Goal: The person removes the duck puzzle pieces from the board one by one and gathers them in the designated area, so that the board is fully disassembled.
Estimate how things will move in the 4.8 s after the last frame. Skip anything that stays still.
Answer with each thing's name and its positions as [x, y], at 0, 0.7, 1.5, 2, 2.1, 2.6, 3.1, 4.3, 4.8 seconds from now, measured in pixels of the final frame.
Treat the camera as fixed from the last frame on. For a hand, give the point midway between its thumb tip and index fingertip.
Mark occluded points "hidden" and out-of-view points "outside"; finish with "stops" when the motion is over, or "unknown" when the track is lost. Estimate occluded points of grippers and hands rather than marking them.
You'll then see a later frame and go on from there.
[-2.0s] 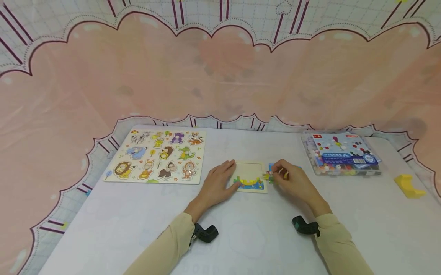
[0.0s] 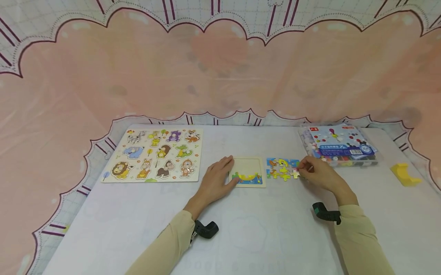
right hand: [294, 171] [294, 171] [291, 172] [268, 173] [262, 174] [242, 177] [240, 178] stops

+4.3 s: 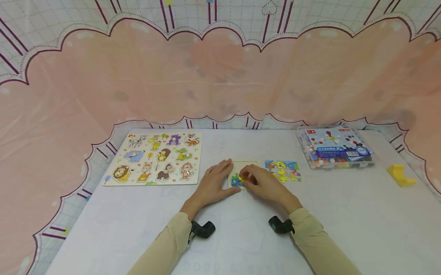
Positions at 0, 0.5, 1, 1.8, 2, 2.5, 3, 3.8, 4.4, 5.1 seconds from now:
blue-green duck puzzle corner piece: [236, 181] [237, 181] [241, 182] [253, 180] [256, 180] [261, 181] [268, 184] [272, 189] stops
right hand: [236, 180] [236, 179] [240, 179] [250, 178] [254, 178] [260, 179] [266, 181] [271, 187] [270, 187] [258, 181]

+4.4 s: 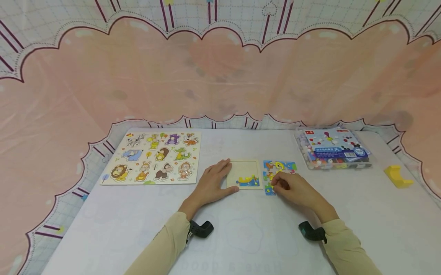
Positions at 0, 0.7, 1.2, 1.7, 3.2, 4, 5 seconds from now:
yellow duck belly puzzle piece: [244, 182] [244, 182] [244, 182] [243, 182] [243, 182] [254, 181] [270, 180]
right hand: [268, 187] [257, 181] [245, 178] [240, 180] [240, 178] [252, 177] [266, 180]

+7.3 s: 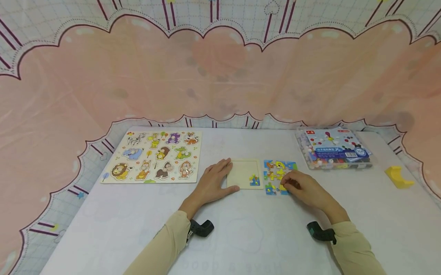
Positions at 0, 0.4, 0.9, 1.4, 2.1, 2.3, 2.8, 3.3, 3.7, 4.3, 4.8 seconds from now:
right hand: [278, 186] [278, 186] [278, 184] [274, 181] [251, 178] [247, 177] [242, 180] [242, 182] [245, 181] [246, 180] [253, 178]

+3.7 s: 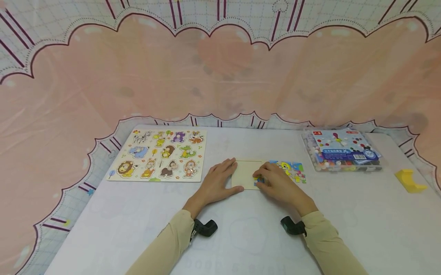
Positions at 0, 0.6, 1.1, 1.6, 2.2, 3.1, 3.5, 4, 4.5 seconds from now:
blue-yellow duck puzzle corner piece: [258, 180] [258, 180] [267, 178] [279, 176] [286, 178] [297, 182] [300, 185] [303, 189] hidden
right hand: [250, 181] [251, 180] [258, 178] [267, 179] [275, 180] [287, 182] [291, 183] [295, 185] unknown

